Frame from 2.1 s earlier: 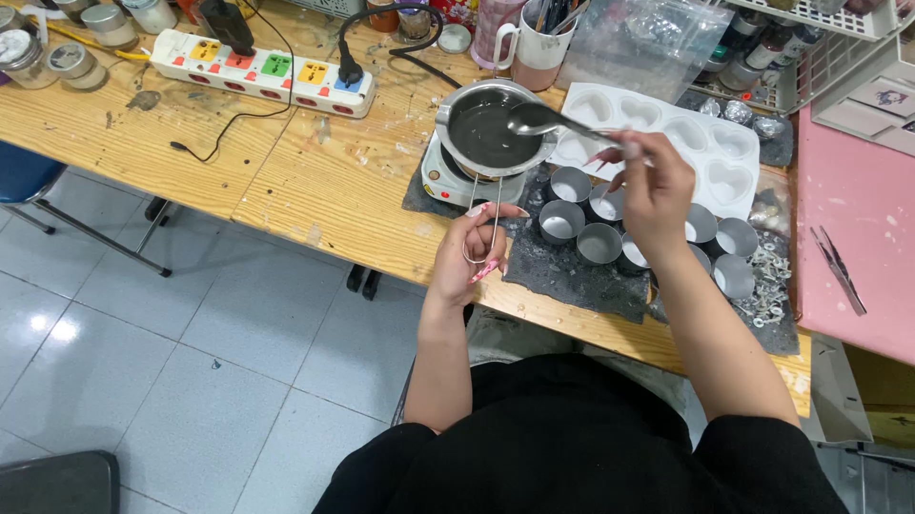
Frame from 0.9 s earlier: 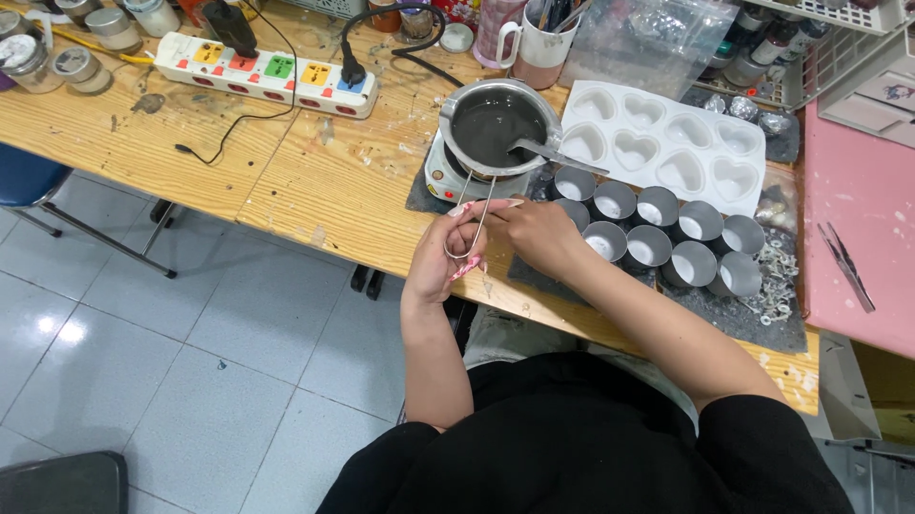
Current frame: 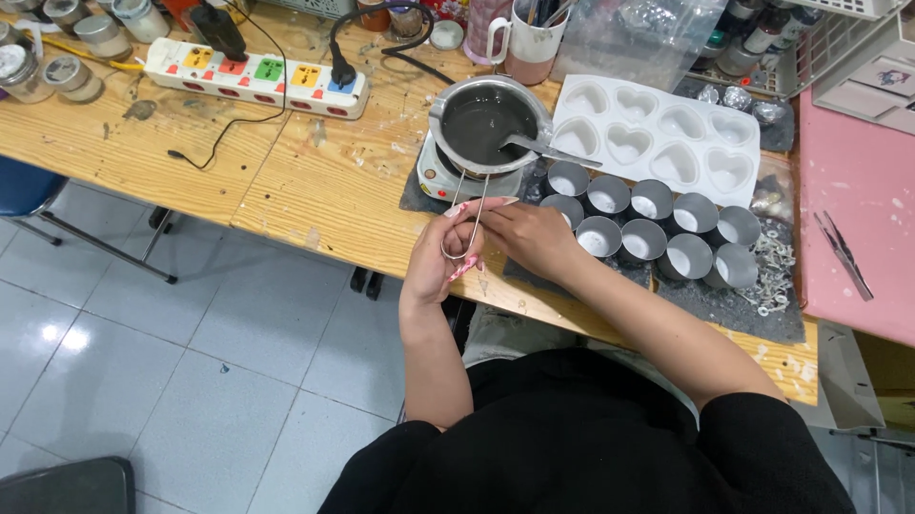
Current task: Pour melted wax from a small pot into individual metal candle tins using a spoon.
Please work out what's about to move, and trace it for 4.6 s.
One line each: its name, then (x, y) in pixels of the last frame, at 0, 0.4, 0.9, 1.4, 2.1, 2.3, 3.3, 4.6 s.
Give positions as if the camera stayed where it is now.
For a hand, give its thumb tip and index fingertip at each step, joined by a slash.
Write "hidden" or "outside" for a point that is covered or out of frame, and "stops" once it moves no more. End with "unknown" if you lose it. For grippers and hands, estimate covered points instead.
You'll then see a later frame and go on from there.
small steel melting pot with wire handle: (489, 127) (489, 127) (489, 127) (489, 127) (489, 127) (489, 127) (488, 135) (521, 117)
metal spoon: (546, 150) (546, 150) (546, 150) (546, 150) (546, 150) (546, 150) (554, 148) (607, 84)
left hand: (453, 208)/(499, 202) (449, 211)/(496, 205) (452, 212)/(498, 204) (454, 216)/(499, 207) (457, 214)/(501, 207) (458, 215)/(501, 210) (482, 216)/(499, 233) (543, 217)/(555, 207)
right hand: (488, 235)/(483, 219) (491, 241)/(483, 224) (487, 247)/(481, 232) (486, 255)/(471, 233) (487, 247)/(481, 228) (481, 255)/(470, 234) (569, 157)/(574, 128) (639, 85)/(624, 84)

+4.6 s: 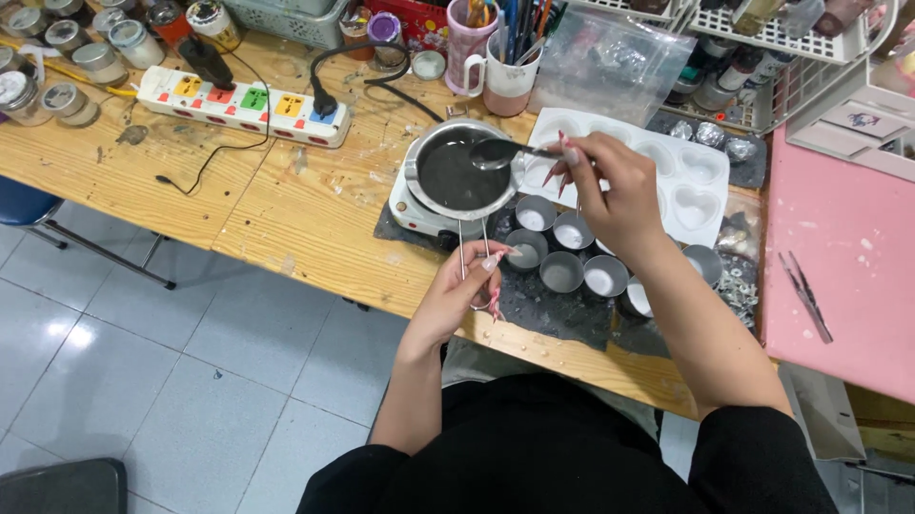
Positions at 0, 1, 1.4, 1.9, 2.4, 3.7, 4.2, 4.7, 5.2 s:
small steel melting pot with wire handle: (465, 170) (688, 151) (708, 158) (681, 151) (675, 149) (653, 138) (665, 142) (667, 144) (663, 137)
metal spoon: (532, 151) (755, 155) (761, 176) (744, 164) (731, 167) (794, 157) (730, 150) (716, 170) (771, 166)
left hand: (491, 262)/(506, 251) (659, 249)/(663, 260) (677, 250)/(680, 263) (660, 242)/(663, 254) (656, 239)/(659, 253) (639, 227)/(643, 240) (646, 232)/(650, 245) (647, 235)/(651, 248) (642, 225)/(646, 239)
right hand: (569, 149)/(557, 146) (820, 152)/(797, 160) (839, 160)/(809, 173) (823, 149)/(792, 163) (809, 149)/(776, 165) (856, 159)/(834, 171) (791, 158)/(776, 165) (800, 152)/(770, 167) (869, 162)/(834, 175)

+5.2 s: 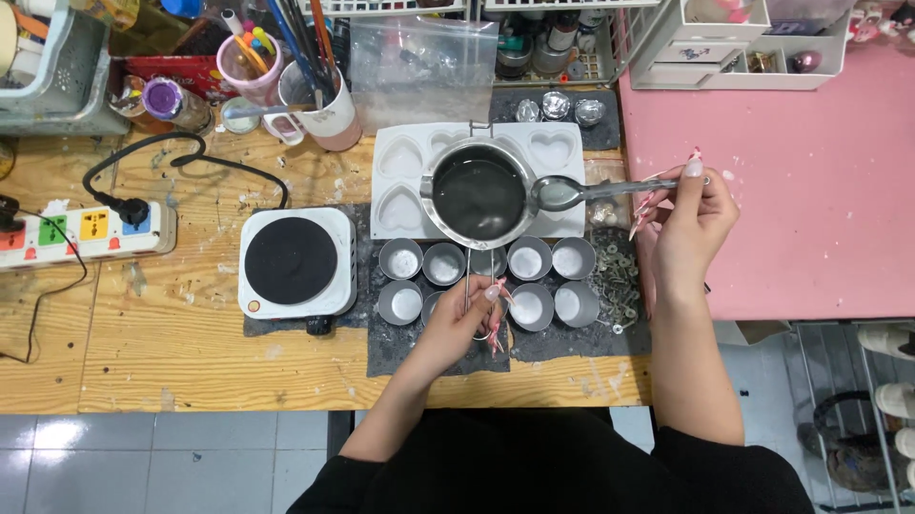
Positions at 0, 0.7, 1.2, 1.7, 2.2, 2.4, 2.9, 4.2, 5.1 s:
small steel melting pot with wire handle: (479, 193) (478, 184) (483, 185) (486, 192) (468, 185) (465, 184) (460, 186) (443, 184) (428, 181)
metal spoon: (603, 188) (613, 195) (568, 181) (543, 200) (613, 187) (620, 190) (597, 170) (528, 184) (556, 176)
left hand: (493, 290)/(505, 296) (478, 278)/(490, 288) (491, 279)/(501, 287) (493, 287)/(503, 291) (477, 279)/(490, 286) (476, 278)/(488, 285) (473, 277)/(485, 285) (466, 275)/(480, 281) (457, 271)/(469, 275)
right hand: (697, 166)/(668, 183) (662, 193)/(651, 200) (635, 177)/(620, 180) (608, 166)/(587, 182) (702, 169)/(672, 185) (689, 176)/(666, 190) (684, 169)/(659, 178) (601, 144)/(577, 165) (626, 170)/(609, 180)

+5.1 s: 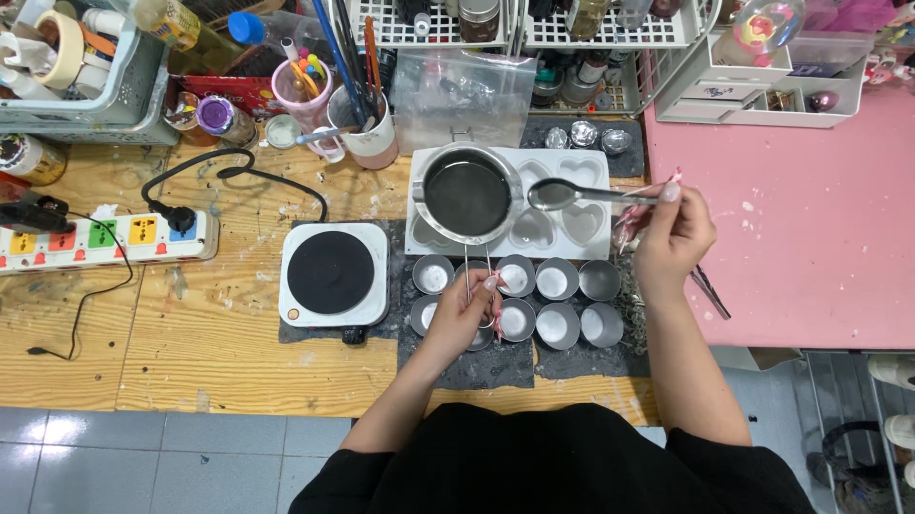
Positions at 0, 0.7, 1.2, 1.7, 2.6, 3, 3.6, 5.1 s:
small steel melting pot with wire handle: (466, 194) (491, 198) (463, 190) (464, 192) (473, 194) (474, 193) (464, 192) (503, 202)
metal spoon: (592, 194) (548, 206) (591, 206) (594, 209) (535, 188) (534, 199) (596, 206) (572, 207)
left hand: (491, 281)/(501, 285) (507, 292)/(517, 297) (490, 277)/(500, 283) (490, 278)/(500, 283) (495, 282)/(504, 287) (495, 282)/(505, 286) (489, 276)/(499, 280) (513, 294)/(523, 301)
right hand: (662, 191)/(644, 199) (614, 170)/(592, 187) (663, 176)/(639, 193) (652, 189)/(634, 204) (576, 175)/(567, 180) (598, 159)/(578, 177) (658, 182)/(638, 197) (642, 169)/(619, 188)

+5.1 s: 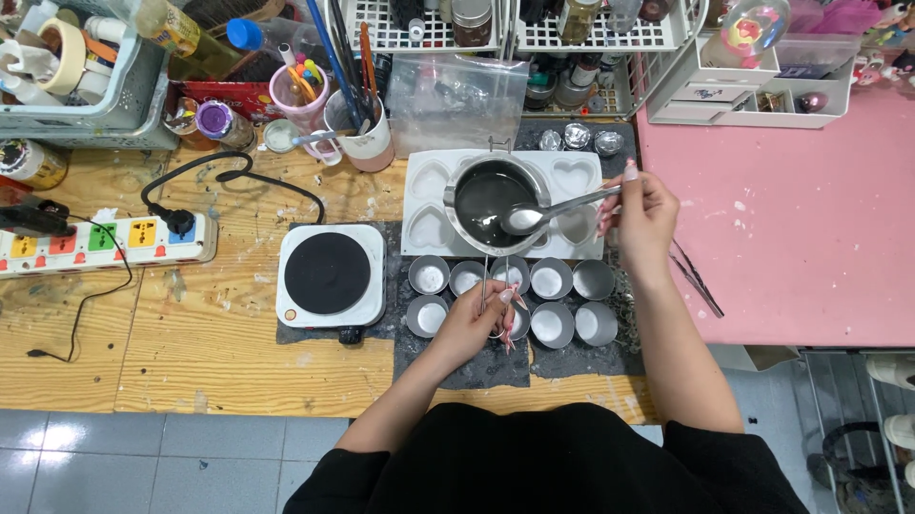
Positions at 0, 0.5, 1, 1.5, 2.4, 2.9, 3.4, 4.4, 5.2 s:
small steel melting pot with wire handle: (496, 203) (488, 199) (489, 196) (516, 181) (503, 179) (483, 176) (483, 179) (492, 183) (482, 179)
metal spoon: (563, 207) (636, 208) (641, 181) (576, 173) (589, 171) (637, 156) (623, 148) (565, 177) (642, 147)
left hand: (507, 293)/(516, 300) (502, 287)/(511, 293) (505, 284)/(515, 290) (529, 269)/(539, 276) (521, 267)/(530, 273) (505, 263)/(514, 268) (504, 265)/(513, 272) (511, 271)/(520, 277) (505, 267)/(514, 272)
right hand: (631, 169)/(609, 188) (697, 186)/(677, 204) (727, 173)/(702, 188) (622, 151)/(610, 160) (666, 132)/(642, 151) (696, 127)/(675, 146) (705, 130)/(679, 145) (631, 142)/(606, 160) (689, 128)/(671, 139)

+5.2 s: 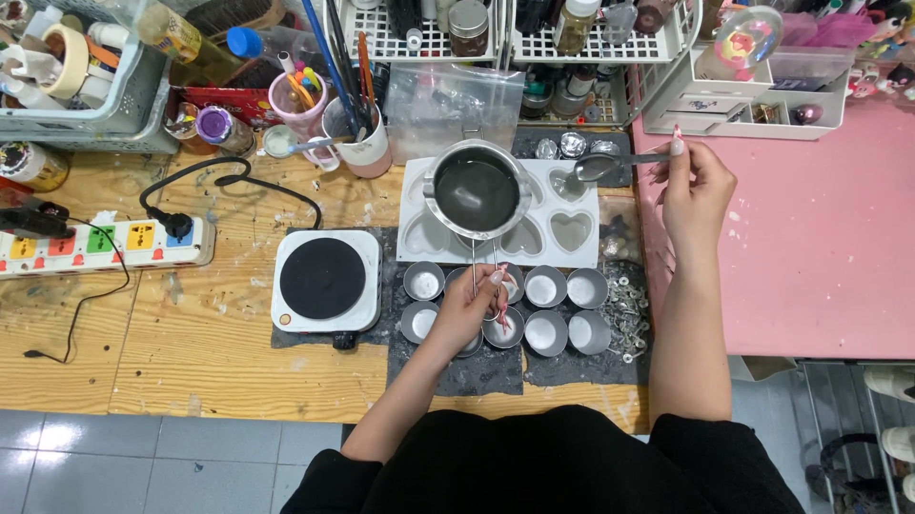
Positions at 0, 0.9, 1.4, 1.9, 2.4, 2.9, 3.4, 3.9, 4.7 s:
small steel melting pot with wire handle: (476, 188) (492, 196) (491, 196) (477, 191) (474, 189) (483, 192) (486, 195) (479, 190) (452, 186)
metal spoon: (633, 160) (546, 202) (568, 197) (615, 200) (622, 195) (569, 180) (535, 207) (548, 192) (570, 175)
right hand: (679, 142)/(662, 153) (591, 173)/(574, 186) (634, 156)/(612, 174) (672, 155)/(653, 176) (673, 152)/(658, 173) (635, 162)/(614, 173) (581, 178)/(564, 189) (614, 158)/(591, 176) (618, 160)/(600, 169)

